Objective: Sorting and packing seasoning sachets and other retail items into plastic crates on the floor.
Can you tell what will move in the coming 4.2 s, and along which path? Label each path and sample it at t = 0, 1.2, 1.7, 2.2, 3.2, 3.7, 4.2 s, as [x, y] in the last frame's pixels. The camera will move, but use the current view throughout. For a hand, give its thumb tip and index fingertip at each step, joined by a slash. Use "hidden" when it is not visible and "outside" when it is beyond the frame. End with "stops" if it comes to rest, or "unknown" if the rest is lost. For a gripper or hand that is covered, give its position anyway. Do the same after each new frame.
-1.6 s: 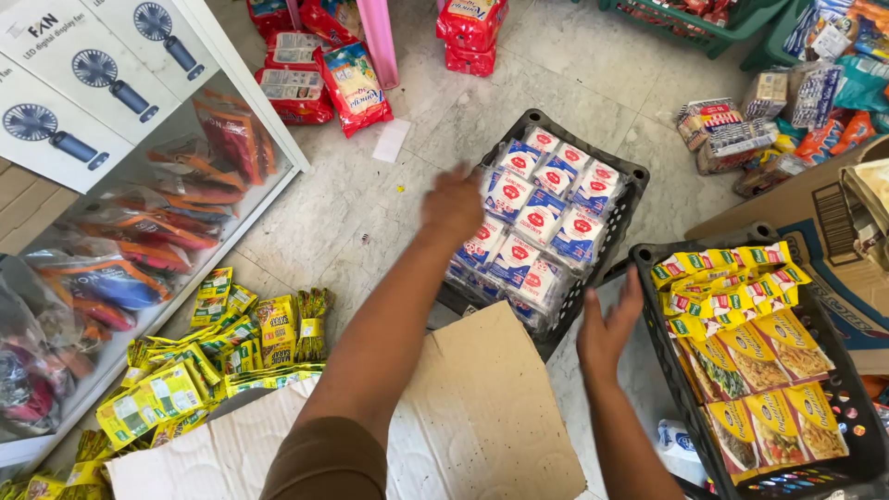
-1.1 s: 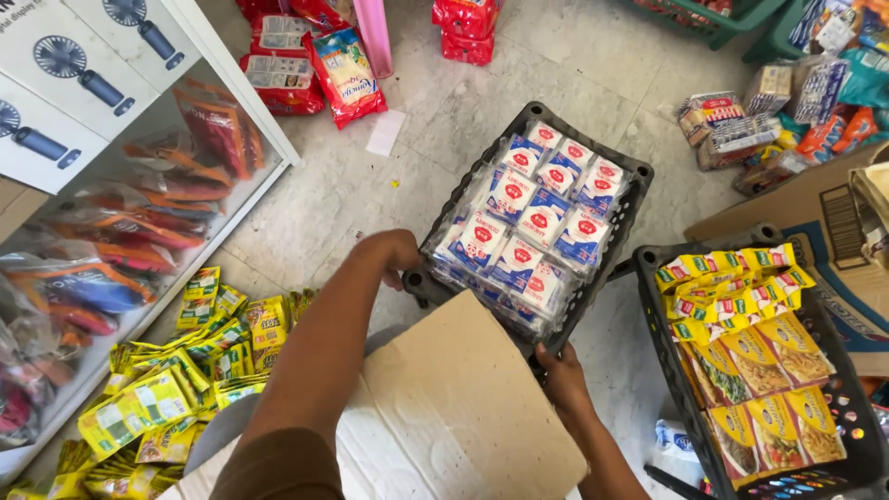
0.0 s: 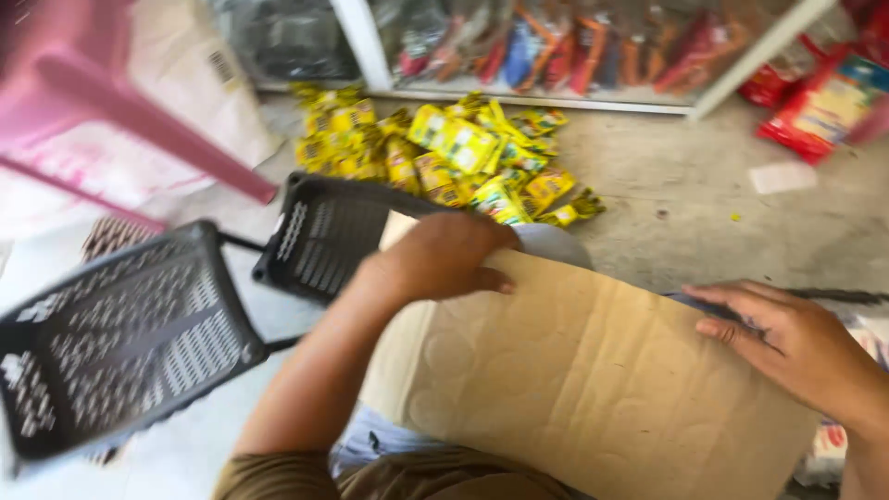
black perforated plastic crate with legs: [125, 340] [58, 362] [264, 234] [703, 9] [802, 134] hidden hidden
dark gray perforated plastic crate: [354, 243] [354, 243] [354, 243] [354, 243] [296, 275] [300, 295] [300, 295]
stack of yellow-green Knorr sachet strips: [456, 139] [456, 139] [456, 139] [456, 139] [456, 139] [456, 139] [417, 125]
heap of yellow seasoning sachet bundles: [424, 156] [424, 156] [424, 156] [424, 156] [424, 156] [406, 176] [366, 172]
left hand: [504, 297]/[507, 247] [159, 333]/[137, 340] [113, 108]/[131, 83] outside [385, 255]/[383, 236] [585, 220]/[603, 202] [491, 164]/[502, 140]
right hand: [701, 324]/[695, 285] [563, 212]/[549, 169] [503, 309]/[473, 149] [733, 98]/[765, 74] [882, 250]/[875, 238] unknown

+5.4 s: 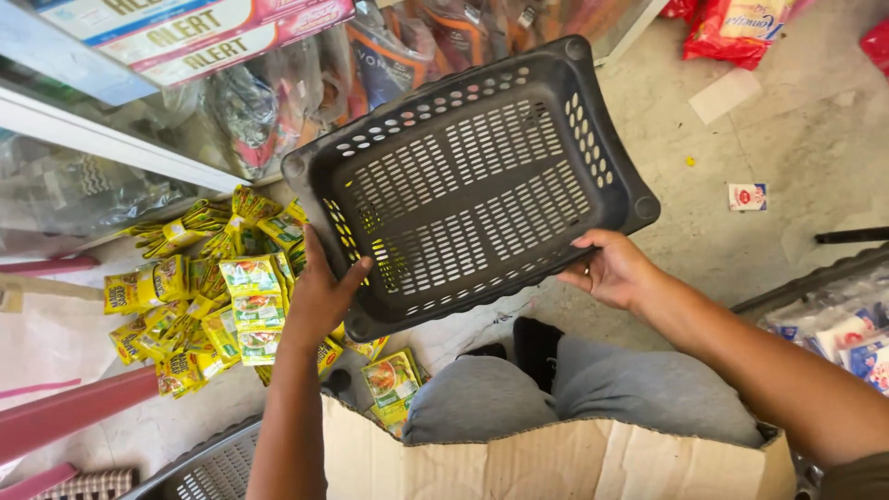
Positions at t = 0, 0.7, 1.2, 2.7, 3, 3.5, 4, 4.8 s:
brown cardboard sheet: [556, 465] [617, 484] outside outside stops
stack of yellow-green Knorr sachet strips: [257, 308] hidden hidden [271, 312] [226, 286] [402, 215] [516, 154] [546, 171]
left hand: [358, 266]/[305, 231] outside/[341, 401] outside [242, 301]/[227, 306] [173, 277]/[170, 261] [375, 204]/[354, 174] [514, 165]/[492, 118] [543, 184]/[514, 145]
right hand: [580, 242]/[565, 235] outside/[774, 480] outside [342, 278]/[332, 276] [326, 273]/[314, 265] [417, 195]/[412, 185] [545, 137]/[541, 126] [575, 183]/[593, 141]

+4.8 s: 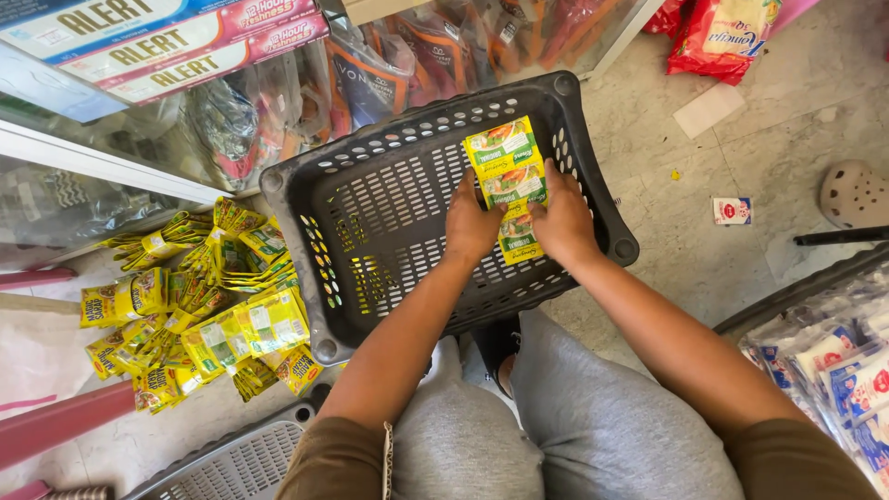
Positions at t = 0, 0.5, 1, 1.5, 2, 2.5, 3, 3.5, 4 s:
stack of yellow-green Knorr sachet strips: [261, 275] [261, 275] [261, 275] [261, 275] [261, 275] [251, 280] [247, 286] [218, 318] [178, 301]
left hand: [503, 207]/[473, 168] [506, 211]/[474, 169] [501, 226]/[468, 183] [351, 177]/[306, 129] [210, 287]/[193, 280] [244, 299]/[244, 288] [218, 308]/[228, 294] [182, 308]/[211, 289] [134, 319]/[108, 292]
right hand: [533, 205]/[550, 163] [516, 226]/[520, 184] [511, 238]/[508, 196] [350, 201]/[291, 148] [210, 299]/[193, 269] [255, 310]/[256, 300] [251, 299]/[258, 302] [187, 310]/[167, 287] [178, 293]/[150, 260]

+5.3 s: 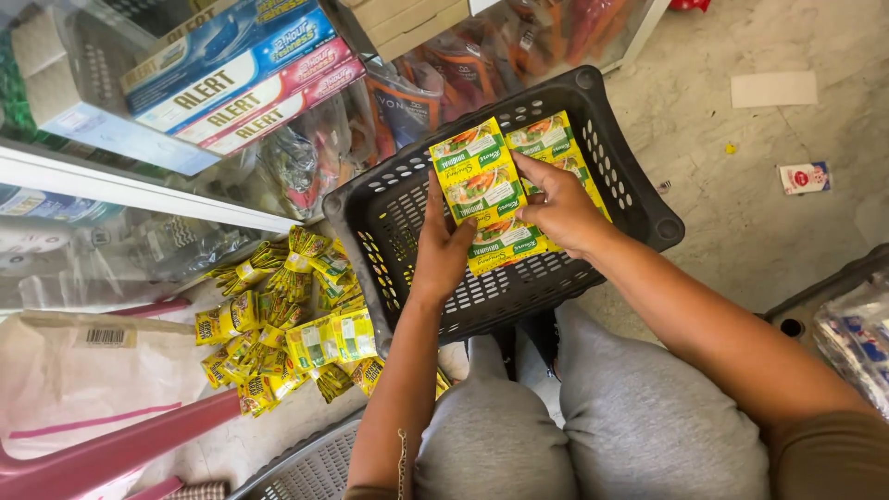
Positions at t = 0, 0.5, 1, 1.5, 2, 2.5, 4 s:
brown cardboard sheet: [401, 465] [401, 465] [401, 465] [401, 465] [401, 465] outside outside
stack of yellow-green Knorr sachet strips: [486, 194] [488, 200] [498, 213] stops
left hand: [473, 222]/[432, 170] [475, 224]/[437, 179] [484, 236]/[450, 197] [484, 245]/[457, 204] [455, 251]/[462, 239] outside outside/[339, 482]
right hand: [520, 216]/[503, 153] [519, 219]/[503, 160] [524, 229]/[512, 180] [522, 262]/[516, 198] [560, 291]/[568, 265] outside [756, 484]/[727, 385]

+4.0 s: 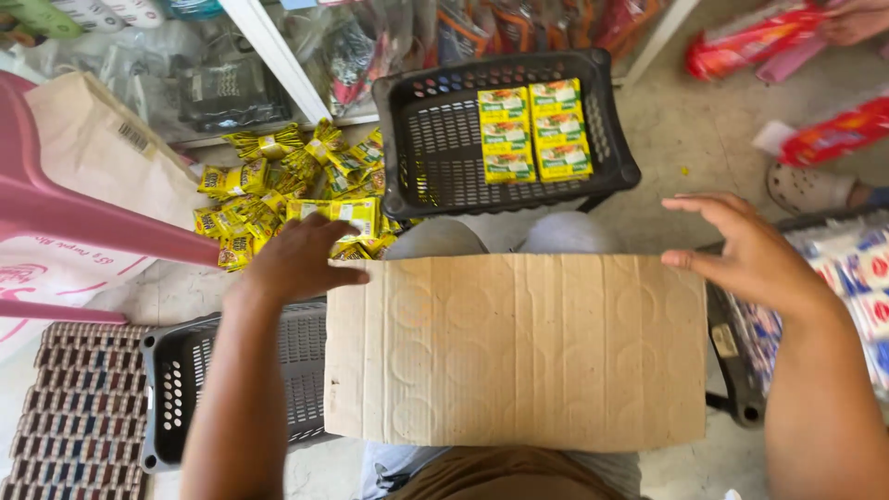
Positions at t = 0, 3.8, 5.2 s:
stack of yellow-green Knorr sachet strips: [336, 218] [336, 218] [325, 233]
left hand: [371, 279]/[364, 234] [599, 496]/[638, 473] [319, 252]/[313, 258]

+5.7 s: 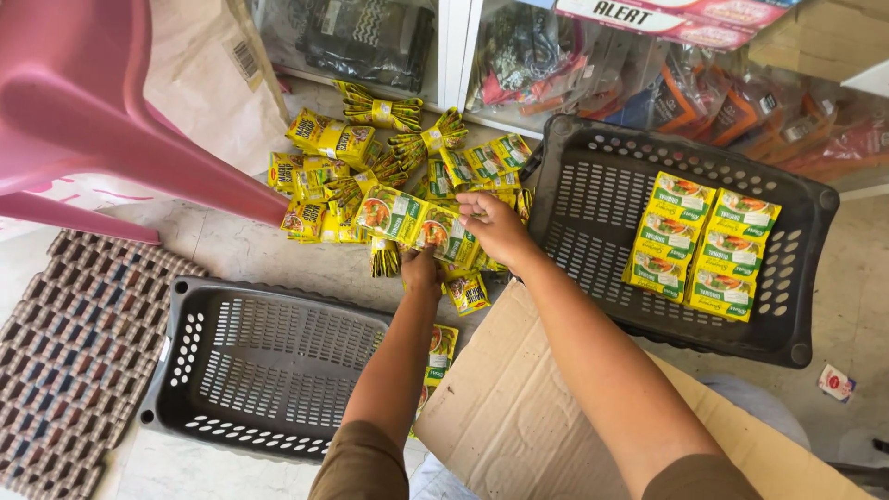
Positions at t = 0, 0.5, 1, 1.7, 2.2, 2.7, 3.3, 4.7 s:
stack of yellow-green Knorr sachet strips: [420, 226] [407, 260] [444, 250] [613, 229] [781, 260] [687, 233] [661, 244] [662, 245]
left hand: [431, 243]/[428, 242] [388, 264]/[403, 258] [429, 251]/[431, 233] [598, 240]/[580, 184] [747, 250]/[742, 209] [666, 241]/[658, 196] [634, 261]/[621, 228] [624, 268]/[601, 221]
right hand: [461, 219]/[458, 198] [455, 237]/[456, 220] [444, 241]/[444, 216] [609, 229]/[609, 167] [768, 255]/[775, 212] [680, 244]/[697, 213] [658, 249]/[655, 240] [697, 276]/[694, 253]

